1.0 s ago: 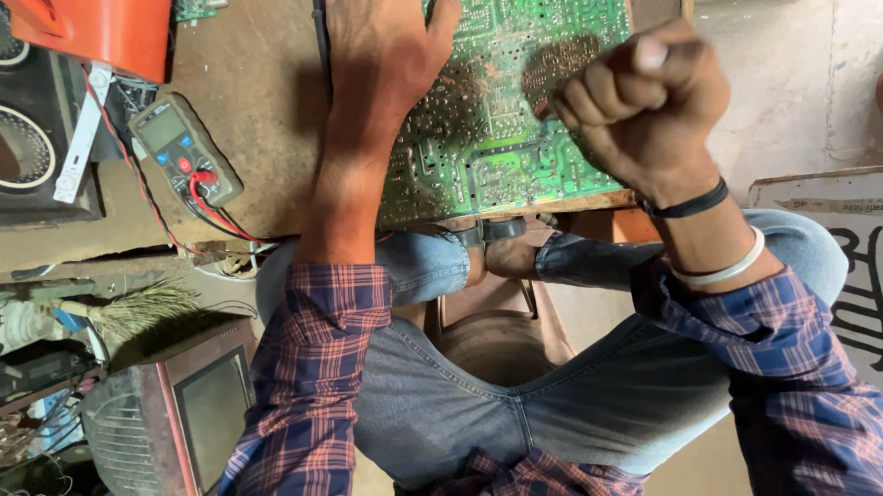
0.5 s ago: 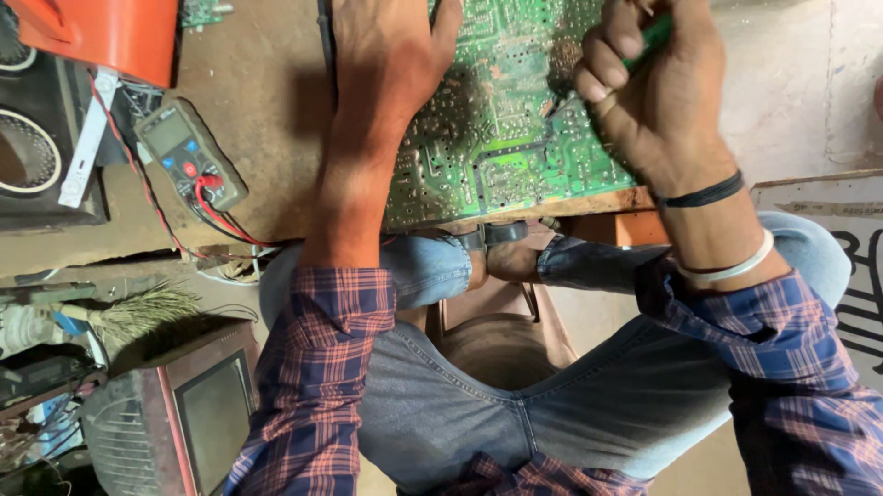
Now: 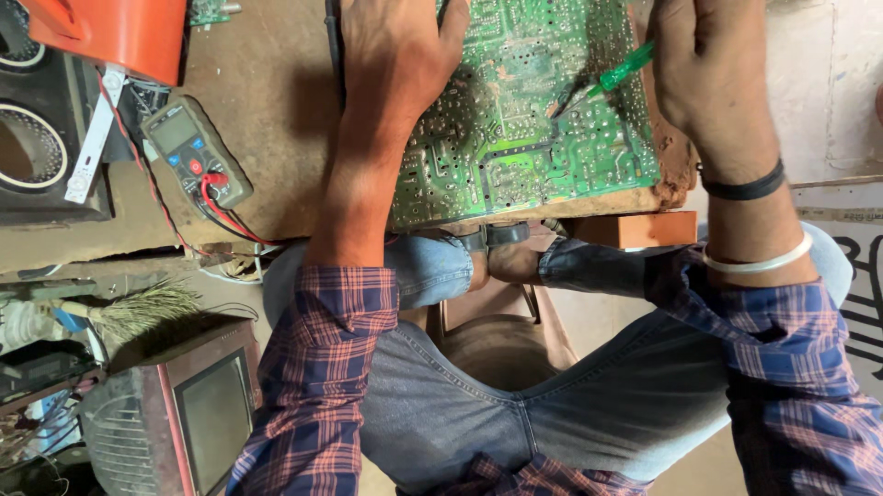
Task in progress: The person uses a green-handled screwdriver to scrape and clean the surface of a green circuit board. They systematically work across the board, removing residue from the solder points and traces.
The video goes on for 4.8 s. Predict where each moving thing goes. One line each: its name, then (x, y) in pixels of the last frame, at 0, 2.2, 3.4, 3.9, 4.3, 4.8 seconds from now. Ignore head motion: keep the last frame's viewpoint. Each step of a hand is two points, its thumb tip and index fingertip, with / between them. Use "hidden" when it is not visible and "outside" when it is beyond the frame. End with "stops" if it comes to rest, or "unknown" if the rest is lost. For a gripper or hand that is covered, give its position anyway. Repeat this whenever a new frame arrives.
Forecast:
green-handled screwdriver: (618, 74) (612, 106) (623, 92) (612, 100) (615, 102) (615, 125)
right hand: outside/(665, 28) (626, 87)/(613, 98) (613, 99)/(636, 84) (570, 121)/(623, 89) (576, 122)/(628, 95) (567, 126)/(616, 119)

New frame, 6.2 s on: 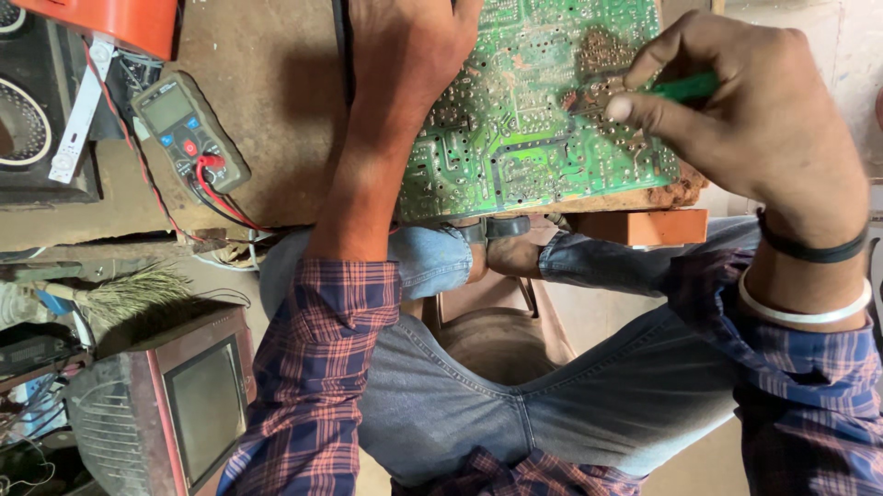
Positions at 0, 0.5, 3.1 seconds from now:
green-handled screwdriver: (660, 92) (661, 71) (636, 52)
right hand: (626, 103)/(651, 95) (646, 73)/(661, 92) (636, 23)/(633, 40)

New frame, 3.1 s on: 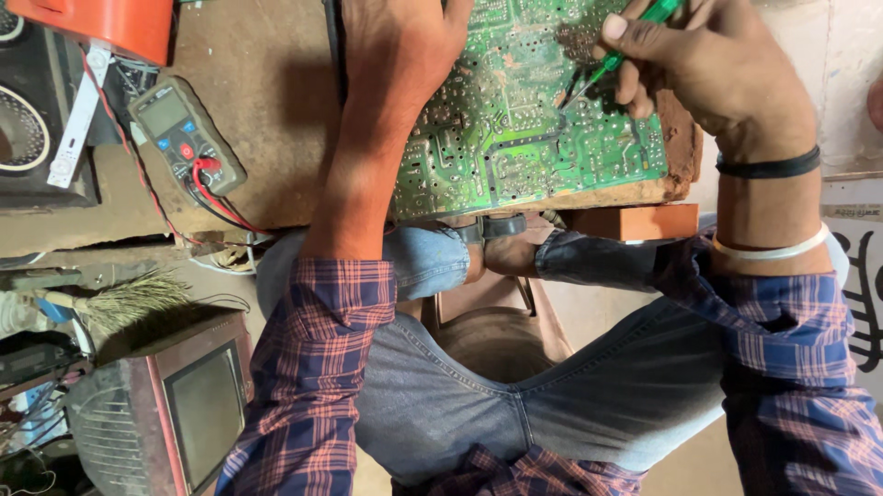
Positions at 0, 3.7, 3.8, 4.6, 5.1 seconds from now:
right hand: (617, 25)/(615, 42) (610, 26)/(601, 35) (607, 22)/(600, 33) (598, 44)/(600, 13) (607, 21)/outside

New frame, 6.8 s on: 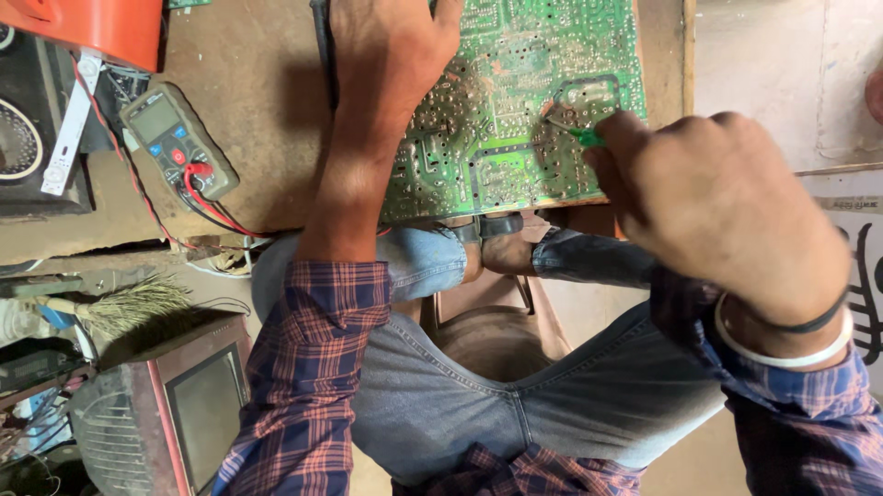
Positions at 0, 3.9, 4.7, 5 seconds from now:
green-handled screwdriver: (588, 138) (576, 152) (611, 29) (598, 34)
right hand: (594, 161)/(626, 152) (579, 157)/(549, 124) outside/(618, 9) outside/(598, 24)

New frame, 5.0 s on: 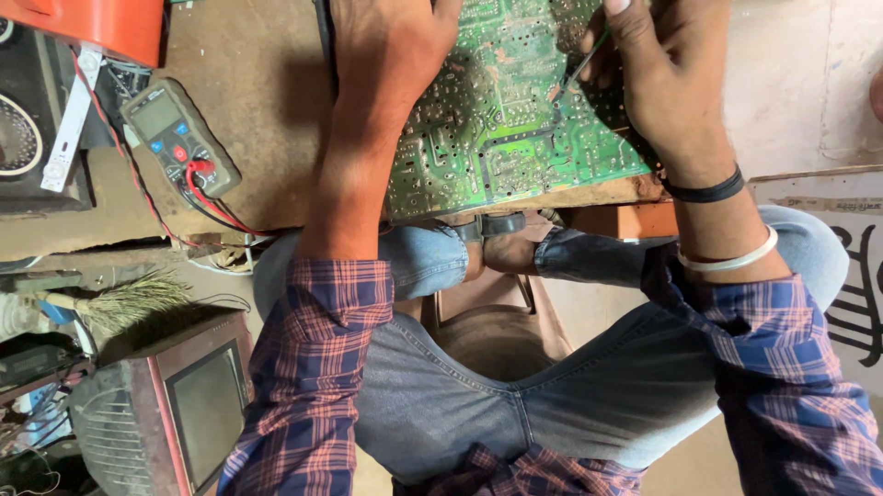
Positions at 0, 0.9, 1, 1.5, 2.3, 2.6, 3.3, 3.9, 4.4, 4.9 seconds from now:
green-handled screwdriver: (604, 33) (599, 25) (599, 26) (605, 26) (606, 35) (601, 37) (603, 36) (639, 106) hidden hidden
right hand: outside/(604, 24) (580, 28)/(588, 34) (579, 33)/(586, 43) (597, 26)/(595, 35) (615, 16)/outside (606, 16)/(596, 4) (612, 5)/outside (605, 97)/(606, 109) (493, 149)/(530, 163) (433, 117)/(482, 141)

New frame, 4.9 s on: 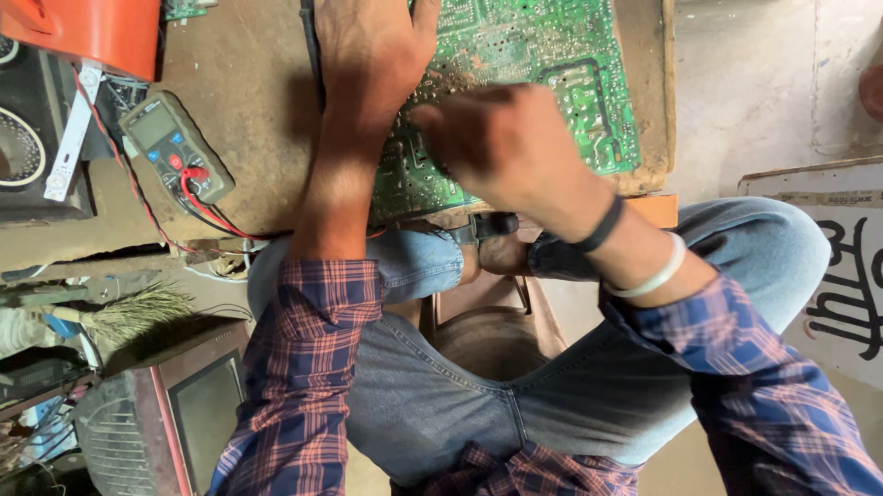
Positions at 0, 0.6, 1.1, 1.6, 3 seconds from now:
green-handled screwdriver: hidden hidden hidden outside (558, 39)
left hand: outside/(400, 1) outside outside/(406, 8) outside unknown
right hand: (413, 123)/(461, 145) (539, 39)/(547, 79) outside/(687, 39) outside/(639, 24) (539, 40)/(557, 29)

